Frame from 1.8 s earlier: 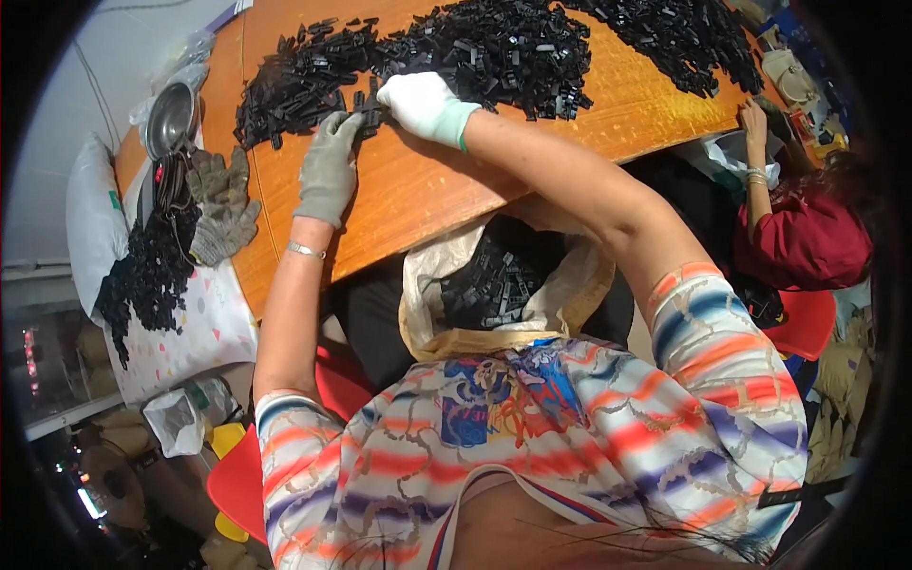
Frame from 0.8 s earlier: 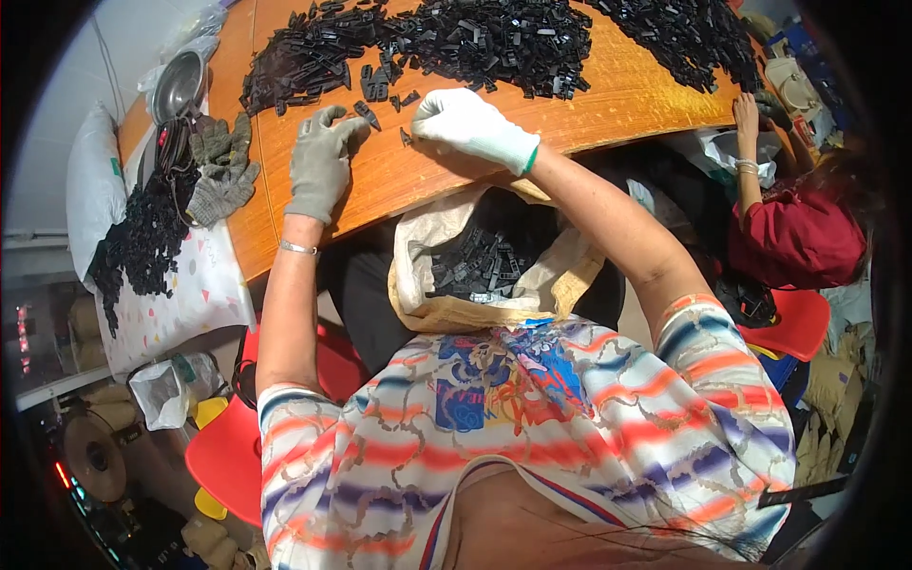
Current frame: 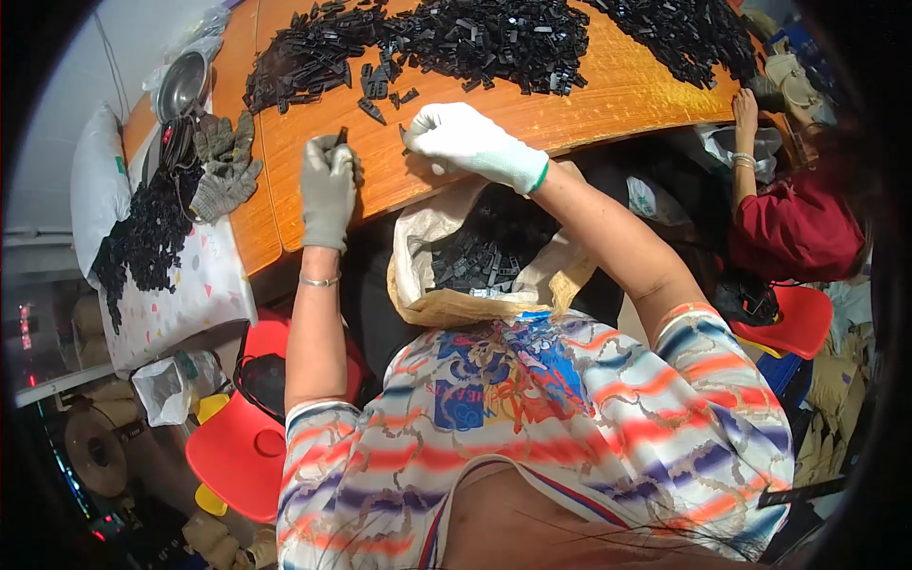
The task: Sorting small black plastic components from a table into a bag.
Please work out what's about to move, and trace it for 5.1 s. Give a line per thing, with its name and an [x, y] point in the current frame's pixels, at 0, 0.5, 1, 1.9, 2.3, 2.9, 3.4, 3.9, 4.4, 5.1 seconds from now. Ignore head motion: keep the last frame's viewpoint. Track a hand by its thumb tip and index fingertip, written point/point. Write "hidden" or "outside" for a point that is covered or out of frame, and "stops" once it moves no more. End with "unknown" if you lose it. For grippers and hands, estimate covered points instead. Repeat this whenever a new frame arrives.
long black plastic clip piece: [342, 137] [368, 154] [370, 160] [372, 164] [376, 167] [392, 178] [395, 180] [391, 176] [400, 184] [421, 183]
left hand: [344, 145]/[341, 138] [374, 159]/[367, 143] [376, 166]/[367, 150] [377, 170]/[369, 152] [378, 174]/[372, 155] [392, 189]/[384, 174] [390, 191]/[382, 176] [388, 186]/[382, 170] [393, 193]/[388, 178] [411, 196]/[406, 179]
right hand: [413, 144]/[416, 149] [393, 131]/[389, 140] [392, 135]/[396, 151] [392, 138]/[400, 155] [390, 142]/[403, 159] [407, 163]/[406, 176] [405, 182]/[407, 186] [412, 156]/[406, 169] [420, 174]/[413, 186] [442, 169]/[435, 186]

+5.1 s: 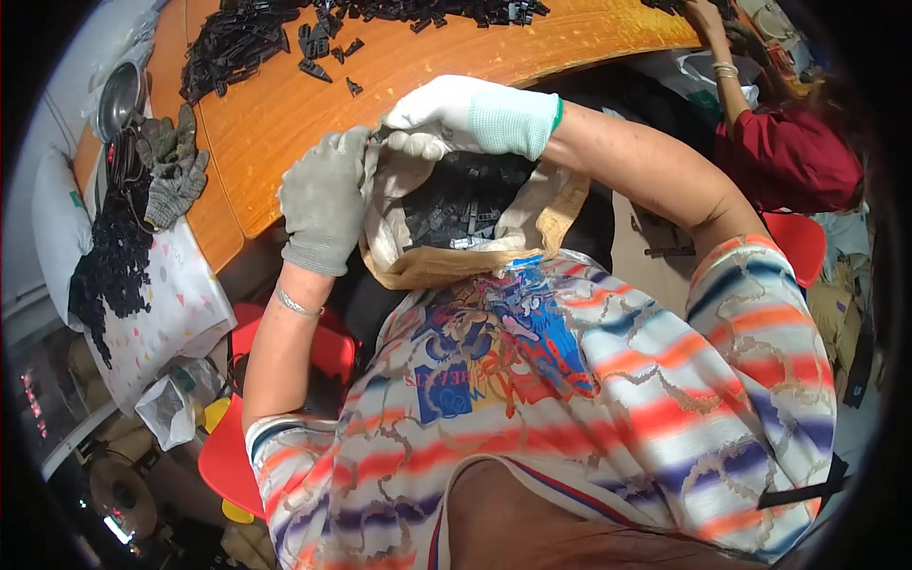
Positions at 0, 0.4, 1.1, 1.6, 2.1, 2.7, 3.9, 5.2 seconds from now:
long black plastic clip piece: [378, 137] [393, 154] [366, 139] [358, 138] [346, 132] hidden [381, 130] [399, 149]
left hand: [370, 152]/[361, 135] [385, 168]/[376, 154] [359, 156]/[364, 138] [351, 150]/[367, 139] [349, 147]/[361, 138] [330, 108]/[352, 117] [367, 136]/[393, 138] [391, 153]/[413, 153]
right hand: [399, 117]/[394, 137] [407, 147]/[427, 165] [369, 125]/[364, 121] [363, 122]/[356, 120] [357, 128]/[350, 112] [352, 111]/[354, 98] [377, 120]/[382, 125] [396, 134]/[401, 151]

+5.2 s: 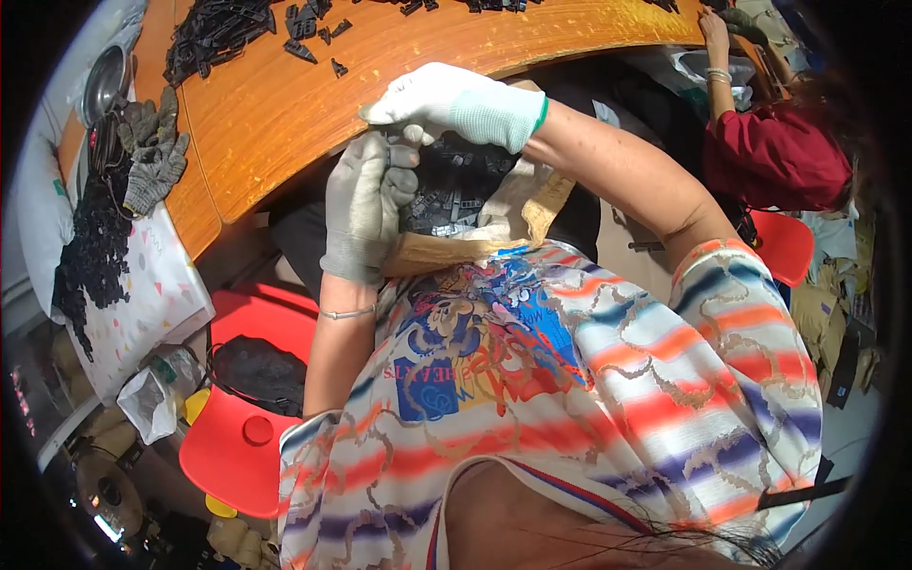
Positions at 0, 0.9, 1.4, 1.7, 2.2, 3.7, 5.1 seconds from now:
long black plastic clip piece: [378, 130] [377, 135] [405, 175] [404, 161] hidden hidden hidden
left hand: [370, 135]/[392, 134] [374, 143]/[385, 158] [391, 166]/[407, 185] [393, 158]/[410, 168] [370, 147]/[383, 149] [406, 125]/[402, 131] [423, 105]/[419, 81]
right hand: [375, 114]/[380, 132] [391, 136]/[390, 124] [420, 176]/[425, 168] [422, 166]/[410, 160] [412, 249]/[404, 224] [368, 86]/[365, 89] [334, 69]/[354, 56]

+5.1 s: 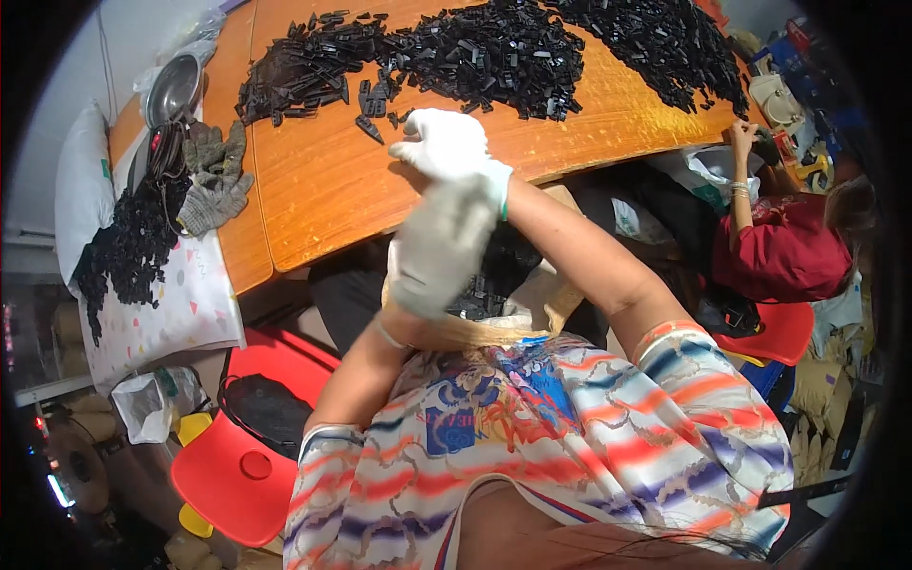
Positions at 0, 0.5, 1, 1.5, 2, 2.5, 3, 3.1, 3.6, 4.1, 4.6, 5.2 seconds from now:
long black plastic clip piece: [369, 128] [381, 129] [374, 135] [387, 139] [387, 144] [401, 149] [414, 154] [426, 159] hidden hidden hidden hidden
small triangular black plastic piece: hidden [406, 147] [413, 118] [393, 125] [389, 135] hidden hidden hidden hidden hidden hidden hidden
long black plastic clip piece: [363, 94] [363, 94] [363, 94] [363, 94] [363, 94] [363, 94] [363, 94] [363, 94] [363, 94] [362, 100] [360, 105] [363, 134]
left hand: [477, 204]/[476, 181] [366, 129]/[361, 121] [388, 143]/[384, 136] [375, 147]/[393, 155] [380, 154]/[398, 159] [389, 151]/[406, 159] [410, 160]/[423, 159] [416, 166]/[426, 168] [447, 238]/[448, 222] [370, 99]/[361, 91] [354, 132]/[347, 125] [356, 141]/[366, 137]
right hand: [399, 150]/[416, 141] [407, 155]/[413, 148] [415, 128]/[420, 130] [402, 129]/[396, 118] [396, 140]/[396, 126] [398, 153]/[407, 142] [435, 143]/[423, 133] [442, 152]/[420, 136] [427, 157]/[451, 165] [404, 117]/[412, 114] [418, 127]/[418, 127] [387, 119]/[381, 113]

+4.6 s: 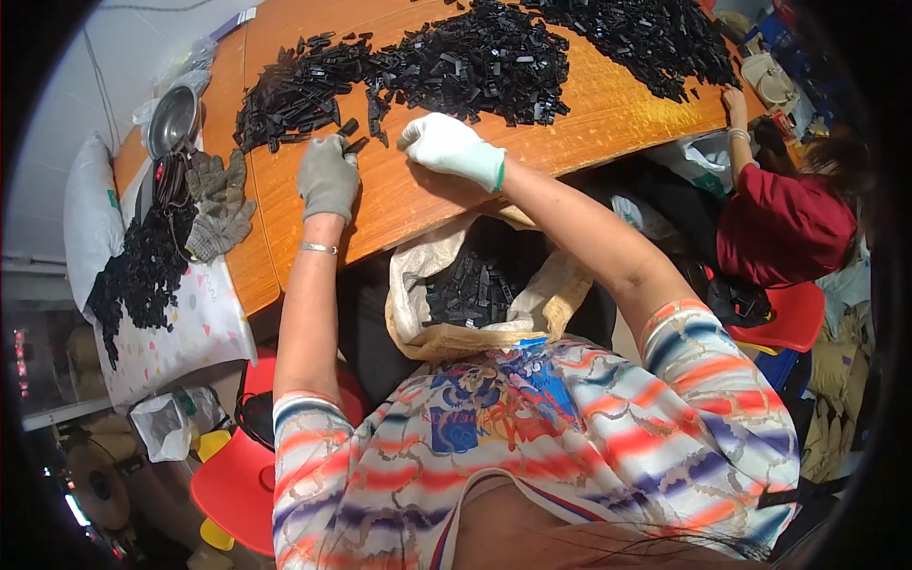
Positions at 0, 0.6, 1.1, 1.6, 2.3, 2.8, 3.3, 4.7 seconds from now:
long black plastic clip piece: [346, 130] [347, 161] [349, 159] [365, 168] [388, 181] hidden hidden hidden
long black plastic clip piece: [356, 145] [356, 145] [356, 145] [356, 145] [356, 145] [356, 145] [342, 150] [349, 165]
left hand: [345, 156]/[338, 149] [344, 166]/[354, 162] [349, 168]/[362, 162] [359, 167]/[372, 168] [380, 183]/[388, 180] [439, 249]/[448, 247] [340, 136]/[323, 137] [358, 165]/[355, 157]
right hand: [404, 146]/[406, 145] [370, 143]/[365, 137] [361, 151]/[362, 135] [371, 169]/[373, 159] [411, 162]/[399, 158] [427, 208]/[431, 205] [370, 140]/[384, 133] [390, 152]/[392, 160]

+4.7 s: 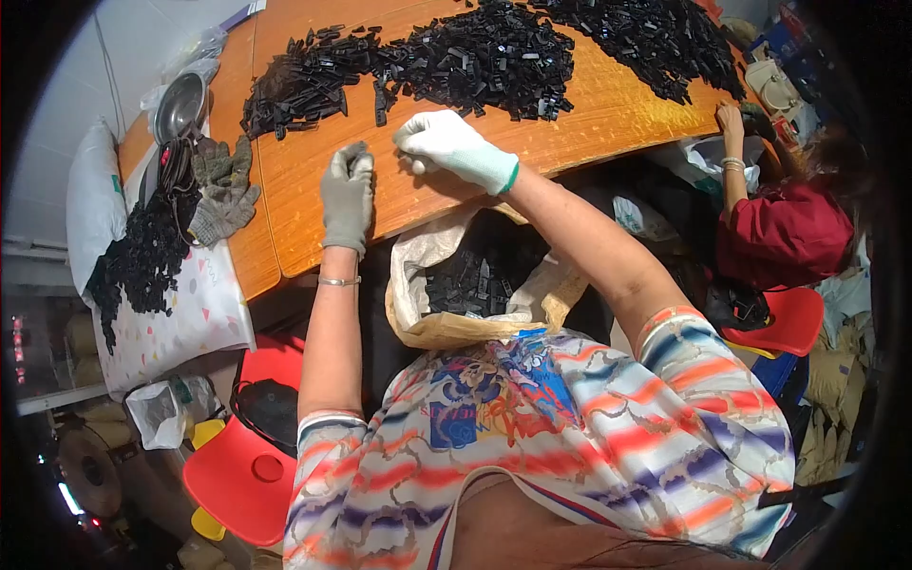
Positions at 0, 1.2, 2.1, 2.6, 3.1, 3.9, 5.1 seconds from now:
long black plastic clip piece: [359, 150] hidden [404, 184] hidden hidden hidden hidden
long black plastic clip piece: [380, 113] [380, 113] [380, 113] [380, 113] [370, 108] [357, 130] [371, 149]
left hand: [366, 153]/[363, 146] [365, 161]/[378, 162] [400, 184]/[411, 192] [421, 229]/[418, 215] [368, 120]/[363, 113] [353, 137]/[361, 133] [366, 157]/[376, 153]
right hand: [399, 141]/[400, 150] [381, 164]/[384, 154] [421, 180]/[415, 180] [417, 152]/[422, 160] [383, 108]/[387, 106] [393, 123]/[379, 110] [380, 155]/[384, 144]

